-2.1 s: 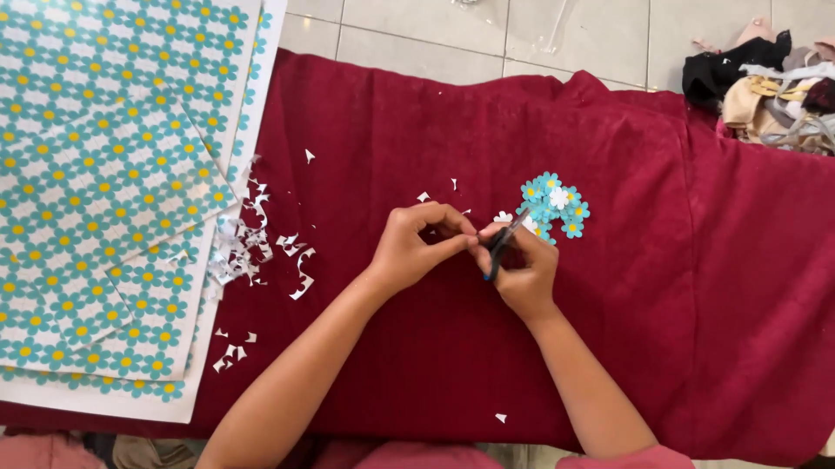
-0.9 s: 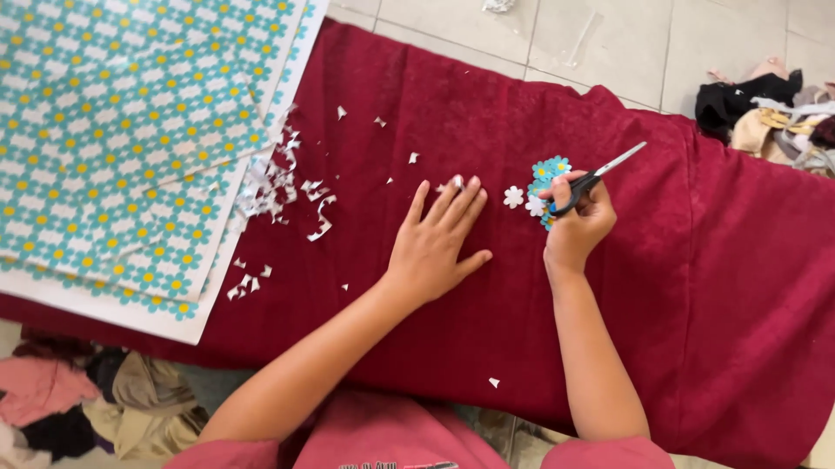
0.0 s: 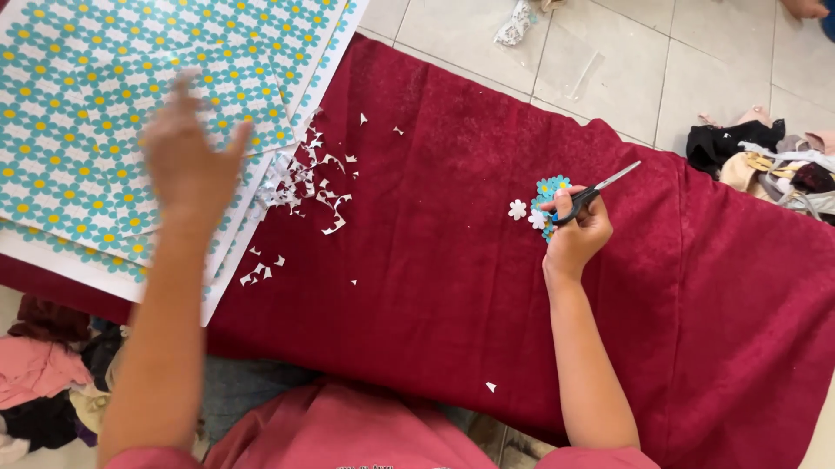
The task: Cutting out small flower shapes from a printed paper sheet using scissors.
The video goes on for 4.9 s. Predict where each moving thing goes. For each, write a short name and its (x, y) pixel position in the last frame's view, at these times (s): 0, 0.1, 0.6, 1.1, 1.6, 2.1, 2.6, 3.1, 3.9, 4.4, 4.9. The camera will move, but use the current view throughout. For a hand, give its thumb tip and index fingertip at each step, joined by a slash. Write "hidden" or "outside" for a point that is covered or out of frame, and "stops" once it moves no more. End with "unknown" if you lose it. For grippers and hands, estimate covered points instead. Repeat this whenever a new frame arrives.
black-handled scissors: (588, 194) (589, 194) (588, 196) (586, 193) (575, 200) (455, 271) (440, 274) (509, 351) (446, 316) (456, 320) (439, 312)
partly cut flower-print sheet: (196, 104) (196, 104) (196, 104) (190, 116) (202, 122) (403, 132) (398, 160) (466, 230) (470, 262) (472, 261) (472, 271)
left hand: (249, 123)/(199, 78) (221, 146)/(94, 92) (189, 189)/(92, 141) (193, 185)/(89, 141) (228, 185)/(145, 145) (368, 221)/(337, 174) (393, 249)/(366, 206) (391, 289)/(398, 253) (406, 270)/(404, 228) (404, 269)/(401, 232) (409, 281)/(408, 240)
right hand: (560, 190)/(564, 194) (560, 191)/(564, 193) (560, 191)/(563, 194) (559, 190)/(562, 192) (548, 197)/(550, 203) (440, 315)/(438, 282) (433, 309)/(434, 270) (530, 410)/(483, 363) (447, 347)/(441, 343) (459, 354)/(453, 349) (440, 334)/(431, 335)

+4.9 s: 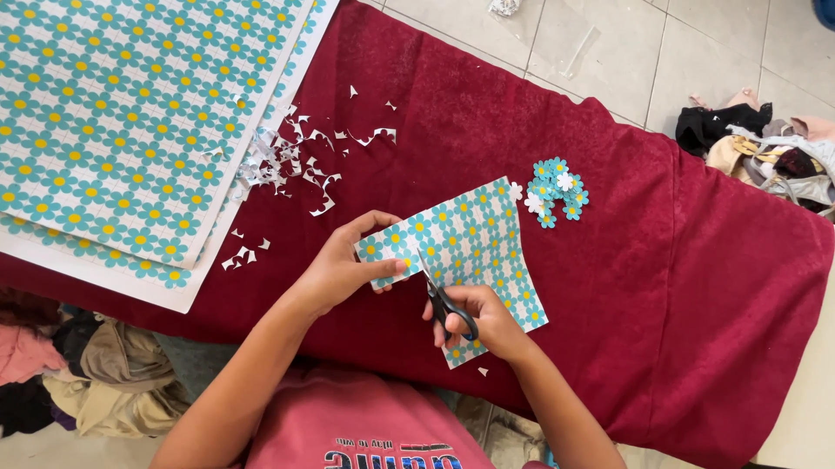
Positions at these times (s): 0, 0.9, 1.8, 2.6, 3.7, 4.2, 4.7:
black-handled scissors: (437, 298) (432, 295) (431, 294) (428, 286) (425, 284) (498, 274) (539, 275)
partly cut flower-print sheet: (472, 258) (470, 255) (472, 256) (474, 256) (480, 264) (464, 273) (467, 277)
small flower-print paper piece: hidden hidden hidden hidden (385, 272) (366, 256) (405, 252)
left hand: (407, 268)/(405, 223) (403, 268)/(402, 223) (399, 271)/(403, 218) (402, 272)/(407, 216) (405, 287)/(407, 209) (370, 252)/(374, 198) (412, 250)/(410, 208)
right hand: (439, 322)/(428, 321) (431, 320)/(423, 321) (419, 319)/(422, 320) (417, 310)/(419, 309) (415, 307)/(417, 306) (470, 293)/(483, 269) (517, 282)/(547, 270)

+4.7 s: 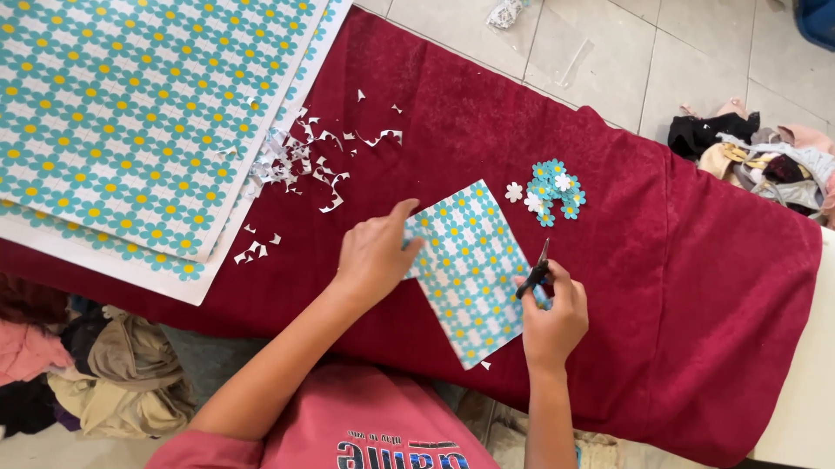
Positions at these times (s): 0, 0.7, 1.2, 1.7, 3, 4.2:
black-handled scissors: (539, 270) (587, 264) (543, 256) (485, 181) (478, 196) (470, 194)
partly cut flower-print sheet: (470, 271) (306, 166) (160, 152) stops
small flower-print paper piece: (410, 248) (201, 228) (95, 210) (456, 130) (470, 136) (466, 132)
left hand: (417, 246)/(415, 205) (195, 193)/(187, 184) (67, 203)/(43, 184) (436, 123)/(440, 95) (456, 136)/(452, 112) (462, 141)/(451, 107)
right hand: (518, 277)/(547, 265) (549, 263)/(572, 252) (515, 267)/(531, 249) (467, 198)/(476, 172) (467, 217)/(460, 203) (459, 215)/(453, 202)

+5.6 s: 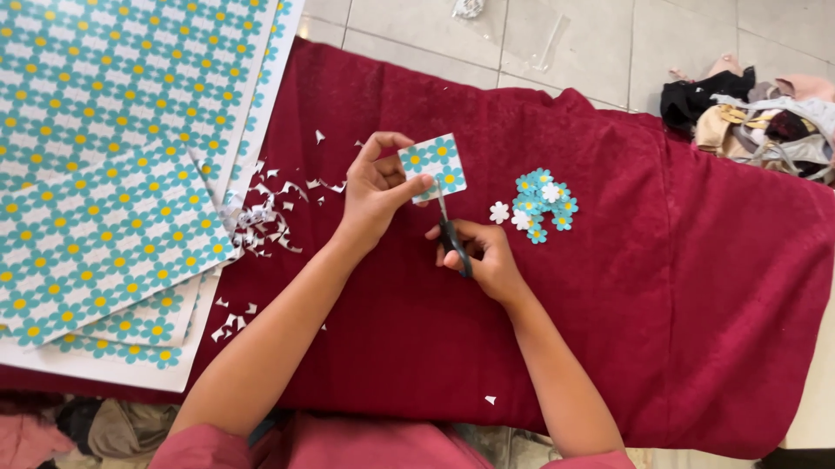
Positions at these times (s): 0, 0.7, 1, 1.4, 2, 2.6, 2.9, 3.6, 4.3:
black-handled scissors: (449, 231) (447, 225) (449, 225) (449, 223) (454, 230) (461, 220) (471, 216) (446, 234) (455, 238)
small flower-print paper piece: (433, 167) (428, 163) (434, 171) (436, 175) (435, 196) (428, 190) (443, 213) (418, 148) (435, 166)
left hand: (432, 180)/(411, 142) (428, 176)/(407, 138) (435, 184)/(415, 145) (438, 186)/(420, 149) (440, 192)/(433, 169) (429, 178)/(420, 162) (447, 209)/(448, 184) (408, 158)/(398, 154) (430, 178)/(420, 162)
right hand: (439, 259)/(429, 236) (433, 246)/(433, 241) (436, 245)/(435, 241) (435, 241)/(436, 239) (428, 244)/(434, 241) (440, 240)/(443, 231) (442, 229)/(454, 212) (427, 259)/(436, 238) (434, 266)/(441, 254)

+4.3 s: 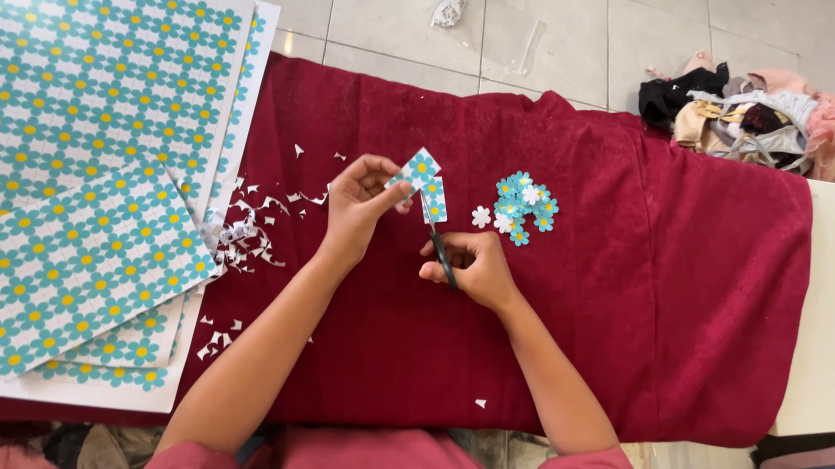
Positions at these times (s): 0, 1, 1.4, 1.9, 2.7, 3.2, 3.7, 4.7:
small flower-print paper piece: (414, 173) (423, 187) (421, 188) (417, 198) (414, 199) (403, 175) (413, 188) (422, 203)
left hand: (408, 186)/(398, 170) (419, 194)/(414, 177) (419, 197)/(413, 178) (424, 205)/(419, 187) (424, 203)/(419, 185) (402, 185)/(401, 161) (413, 192)/(410, 170) (425, 211)/(416, 185)
right hand: (418, 272)/(425, 259) (420, 264)/(421, 252) (420, 260)/(425, 257) (418, 260)/(426, 260) (419, 249)/(433, 259) (412, 256)/(423, 235) (411, 276)/(426, 259) (416, 261)/(422, 250)

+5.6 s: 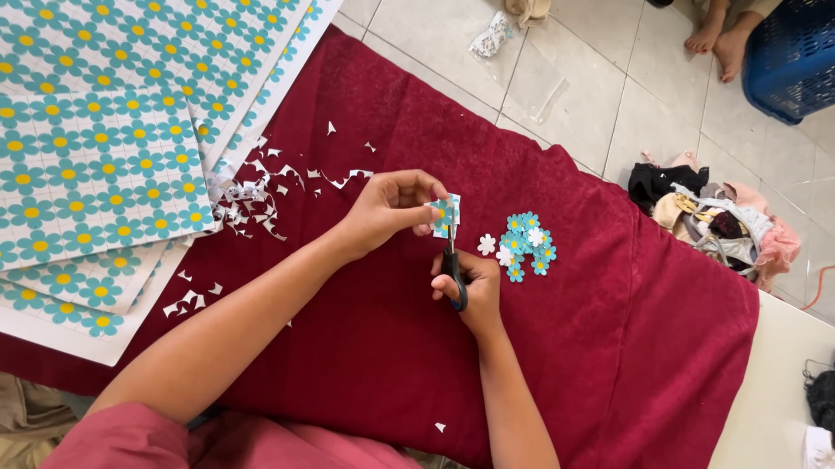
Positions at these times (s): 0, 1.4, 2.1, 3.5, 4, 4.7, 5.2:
small flower-print paper piece: (441, 212) (445, 205) (442, 192) (448, 212) stops
left hand: (441, 217)/(448, 198) (443, 213)/(446, 185) (435, 195)/(431, 179) (445, 222)/(445, 201) (446, 222)/(439, 201) (448, 218)/(434, 197) (449, 218)/(442, 192)

